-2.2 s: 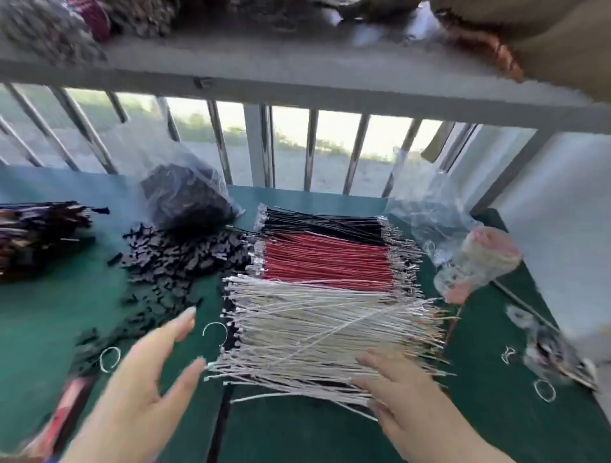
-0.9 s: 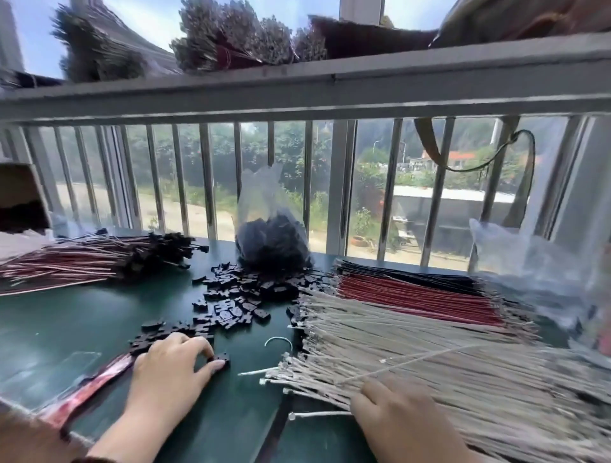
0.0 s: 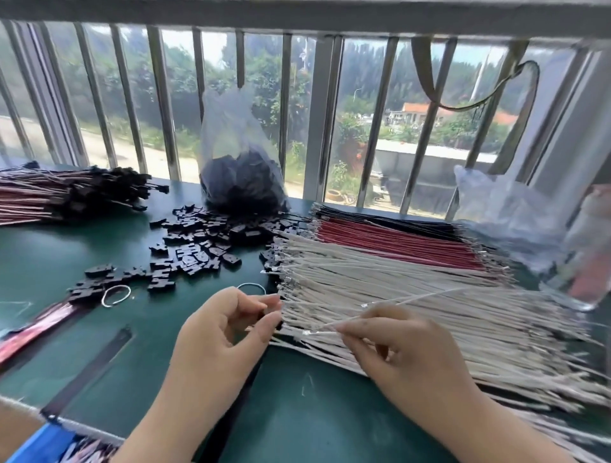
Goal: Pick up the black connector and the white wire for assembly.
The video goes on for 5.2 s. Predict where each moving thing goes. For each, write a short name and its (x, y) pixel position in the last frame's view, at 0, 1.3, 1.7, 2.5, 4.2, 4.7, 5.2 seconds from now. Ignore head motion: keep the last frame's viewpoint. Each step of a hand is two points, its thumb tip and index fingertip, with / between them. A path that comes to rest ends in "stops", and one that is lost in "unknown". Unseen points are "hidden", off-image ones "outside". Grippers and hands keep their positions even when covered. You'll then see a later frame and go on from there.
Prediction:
black connector: (271, 318) (297, 358) (294, 350) (310, 369) hidden (311, 357) (306, 361)
white wire: (329, 333) (333, 356) (342, 337) (492, 399) hidden (464, 389) (460, 389)
red wire: outside outside outside outside hidden outside (429, 317)
left hand: (282, 317)/(270, 318) (296, 375)/(303, 350) (289, 365)/(289, 354) (311, 384)/(321, 363) unknown
right hand: (340, 335)/(328, 328) (343, 358)/(334, 346) (348, 344)/(343, 341) (338, 375)/(336, 380) unknown

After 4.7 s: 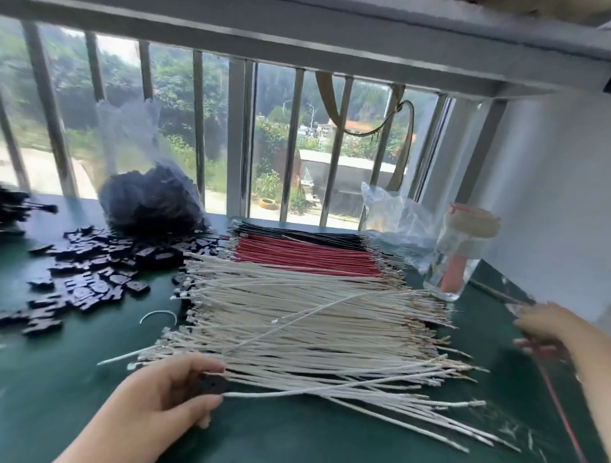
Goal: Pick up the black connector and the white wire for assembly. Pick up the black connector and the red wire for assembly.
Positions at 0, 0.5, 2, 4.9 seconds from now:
black connector: (210, 385) (203, 389) (198, 388) hidden
white wire: (348, 386) (341, 388) (364, 408) hidden
red wire: (554, 398) (321, 335) (357, 384) hidden
left hand: (213, 409)/(228, 382) (204, 412)/(200, 387) (218, 418)/(209, 389) unknown
right hand: (528, 328)/(518, 321) (355, 352)/(322, 350) (246, 403)/(237, 389) unknown

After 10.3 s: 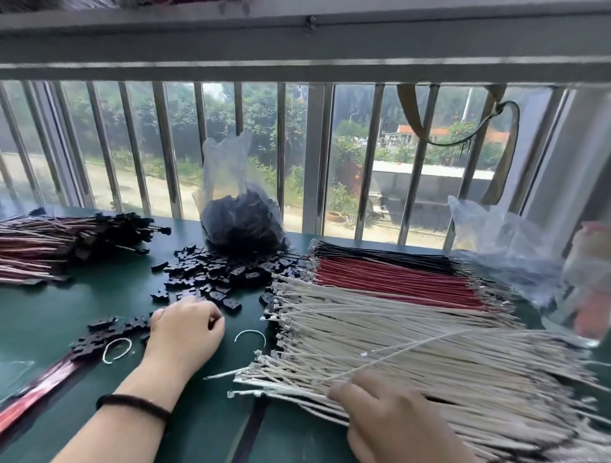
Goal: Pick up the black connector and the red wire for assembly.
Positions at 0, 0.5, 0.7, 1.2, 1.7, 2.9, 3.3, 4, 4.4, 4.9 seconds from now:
black connector: (210, 324) (234, 378) (245, 427) (242, 458) (218, 423) (297, 393) (301, 401) (304, 421) (308, 411) (297, 402)
white wire: hidden (329, 404) (324, 404) (320, 424) (319, 420) (370, 408) (367, 404) (334, 396) (328, 407) (374, 409)
left hand: (219, 311)/(222, 315) (239, 399)/(245, 352) (265, 456)/(279, 401) outside/(257, 432) (233, 423)/(253, 398) (293, 412)/(294, 387) (287, 390)/(308, 385) (315, 437)/(307, 417) (306, 411)/(299, 395) (301, 420)/(300, 398)
right hand: (360, 450)/(329, 426) (347, 404)/(326, 398) (351, 413)/(313, 396) (324, 424)/(336, 430) (330, 423)/(329, 429) (338, 410)/(339, 408) (338, 406)/(339, 405) (336, 404)/(341, 414) (328, 412)/(330, 419) (337, 413)/(339, 410)

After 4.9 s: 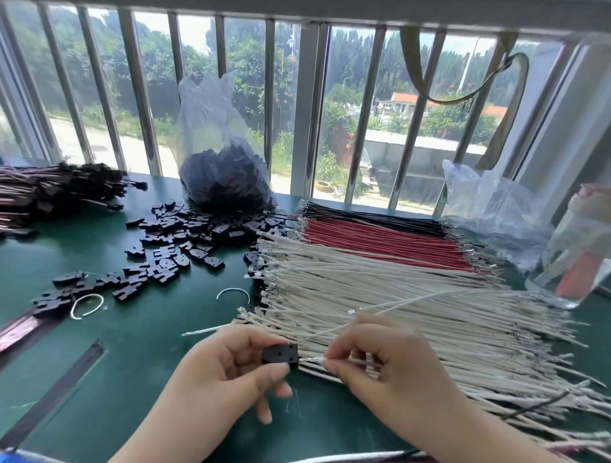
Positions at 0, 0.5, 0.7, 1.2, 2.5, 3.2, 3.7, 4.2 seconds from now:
black connector: (281, 355) (276, 351) (266, 354) (286, 368) (298, 387) (296, 378) (304, 377) hidden
white wire: (361, 363) (353, 370) (358, 361) (359, 371) (319, 396) (317, 388) (320, 388) hidden
left hand: (285, 373)/(284, 353) (281, 359)/(291, 339) (276, 353)/(292, 311) (291, 391)/(312, 355) (301, 404)/(325, 383) (302, 389)/(318, 365) (307, 401)/(314, 382) (308, 389)/(293, 400)
right hand: (322, 366)/(325, 363) (317, 376)/(317, 370) (324, 368)/(325, 365) (324, 379)/(324, 372) (325, 402)/(330, 404) (318, 394)/(316, 402) (326, 404)/(345, 416) (359, 230)/(348, 224)

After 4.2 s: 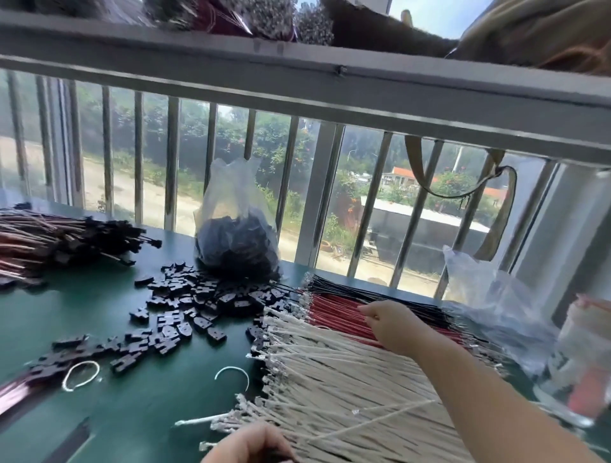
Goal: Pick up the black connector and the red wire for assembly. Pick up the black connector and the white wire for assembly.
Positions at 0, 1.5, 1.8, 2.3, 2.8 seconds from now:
red wire: (387, 317) outside outside outside outside
right hand: (364, 315)/(352, 306) (337, 457)/outside outside outside outside

